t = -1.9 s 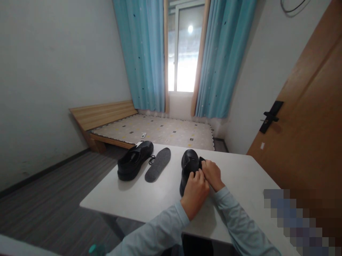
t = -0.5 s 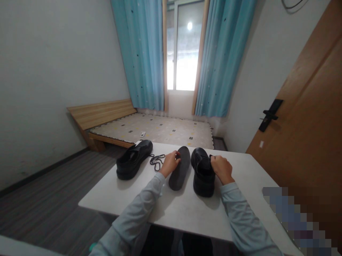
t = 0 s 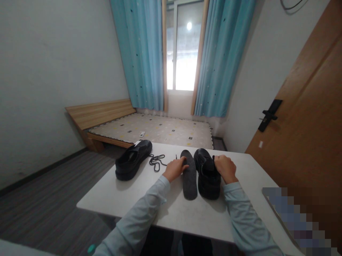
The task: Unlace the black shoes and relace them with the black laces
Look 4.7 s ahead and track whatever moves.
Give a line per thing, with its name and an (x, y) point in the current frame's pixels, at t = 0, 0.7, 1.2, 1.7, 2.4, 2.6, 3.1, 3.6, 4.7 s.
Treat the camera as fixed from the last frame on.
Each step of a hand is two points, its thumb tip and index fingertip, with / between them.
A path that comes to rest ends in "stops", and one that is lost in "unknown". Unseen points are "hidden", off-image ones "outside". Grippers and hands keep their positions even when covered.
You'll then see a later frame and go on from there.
black shoe: (207, 174) (209, 174) (208, 173) (208, 174) (208, 174) (208, 174) (208, 174) (203, 173) (200, 161)
dark gray insole: (189, 175) (189, 176) (189, 176) (186, 174) (186, 174) (186, 175) (186, 175) (184, 181) (189, 202)
black shoelace: (157, 162) (162, 161) (177, 159) (176, 154) stops
left hand: (187, 166)/(186, 159) (165, 164)/(162, 157) (180, 165)/(182, 160) (182, 162)/(181, 159) (184, 164)/(188, 158) (186, 161)/(190, 158) (187, 161)/(192, 152) (188, 159)/(191, 160) (197, 166)/(202, 165)
right hand: (217, 156)/(218, 161) (216, 157)/(216, 159) (214, 156)/(214, 158) (213, 156)/(213, 158) (210, 161)/(206, 155) (207, 166)/(204, 153) (207, 167)/(204, 158) (206, 161)/(203, 160) (200, 162)/(198, 163)

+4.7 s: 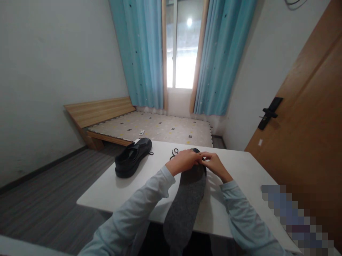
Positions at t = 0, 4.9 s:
black shoe: (199, 158) (195, 174)

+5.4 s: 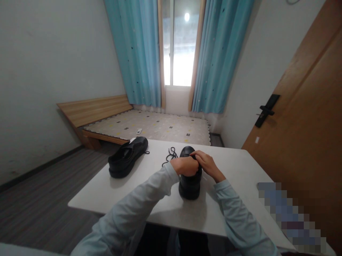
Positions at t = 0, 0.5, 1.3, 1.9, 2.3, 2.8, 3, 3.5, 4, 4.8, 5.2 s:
left hand: (198, 170)/(194, 172) (198, 195)/(192, 179) (193, 193)/(189, 182) (193, 196)/(187, 181) (195, 197)/(185, 183) (197, 197)/(186, 183) (196, 196)/(186, 183) (193, 195)/(186, 183) (184, 149)/(184, 153) (169, 152)/(166, 152) (168, 153)/(166, 153)
right hand: (196, 155)/(190, 156) (196, 155)/(190, 156) (195, 155)/(189, 156) (195, 155)/(189, 156) (195, 156)/(189, 156) (195, 156)/(189, 156) (192, 158)/(188, 156) (189, 163)/(185, 158) (189, 162)/(184, 159) (187, 159)/(183, 148) (189, 161)/(182, 156)

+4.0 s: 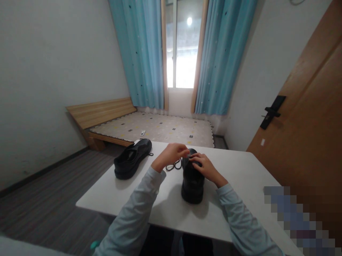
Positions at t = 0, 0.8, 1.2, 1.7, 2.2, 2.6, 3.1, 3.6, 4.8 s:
left hand: (188, 152)/(188, 155) (173, 154)/(170, 154) (172, 155)/(170, 155) (179, 151)/(181, 151) (181, 154)/(182, 155) (181, 155)/(181, 155) (183, 156)/(183, 156) (185, 155)/(184, 156) (187, 152)/(189, 152)
right hand: (193, 164)/(188, 161) (191, 161)/(187, 150) (193, 163)/(186, 159) (195, 164)/(186, 161) (194, 163)/(186, 160) (194, 163)/(186, 160) (191, 160)/(187, 152) (192, 158)/(189, 154) (193, 153)/(191, 155)

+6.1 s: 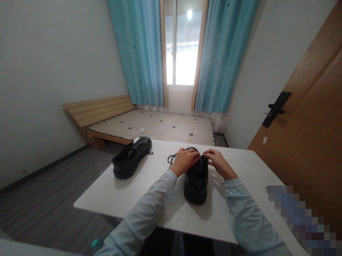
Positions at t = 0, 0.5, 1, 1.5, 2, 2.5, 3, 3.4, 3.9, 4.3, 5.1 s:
black shoelace: (173, 159) (174, 160) (173, 161) (173, 160) (177, 161) (179, 165) (179, 163) (179, 162) (204, 157) (206, 155) (207, 158)
left hand: (199, 158)/(198, 158) (200, 156)/(199, 158) (199, 158)/(199, 157) (200, 156)/(199, 152) (172, 154)/(170, 154) (185, 153)/(188, 151) (181, 152)/(182, 152) (180, 153)/(181, 155) (182, 156)/(178, 155) (181, 156)/(180, 153) (178, 155)/(178, 155)
right hand: (205, 156)/(204, 154) (205, 156)/(204, 155) (202, 155)/(204, 157) (201, 156)/(205, 159) (204, 152)/(207, 156) (217, 145)/(218, 149) (203, 156)/(204, 158) (205, 155)/(205, 157) (216, 146)/(216, 146) (235, 143)/(234, 144) (231, 143)/(230, 143)

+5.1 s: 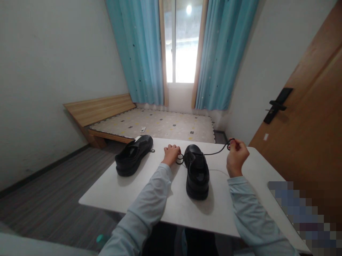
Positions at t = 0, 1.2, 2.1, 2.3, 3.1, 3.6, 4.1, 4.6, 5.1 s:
black shoelace: (208, 154) (206, 159) (205, 160) (198, 152) (197, 149) (190, 146) (191, 132) (191, 131) (192, 129)
left hand: (179, 152)/(180, 153) (202, 156)/(201, 153) (197, 149)/(196, 149) (197, 150)/(196, 149) (198, 151)/(196, 150) (188, 137)/(185, 139) (187, 110)/(184, 111) (192, 102)/(191, 102) (194, 87)/(193, 89)
right hand: (232, 139)/(231, 139) (201, 150)/(207, 148) (200, 150)/(199, 152) (198, 152)/(198, 154) (197, 153)/(197, 154) (196, 157)/(197, 149) (202, 153)/(204, 155) (204, 149)/(206, 151) (198, 154)/(199, 147)

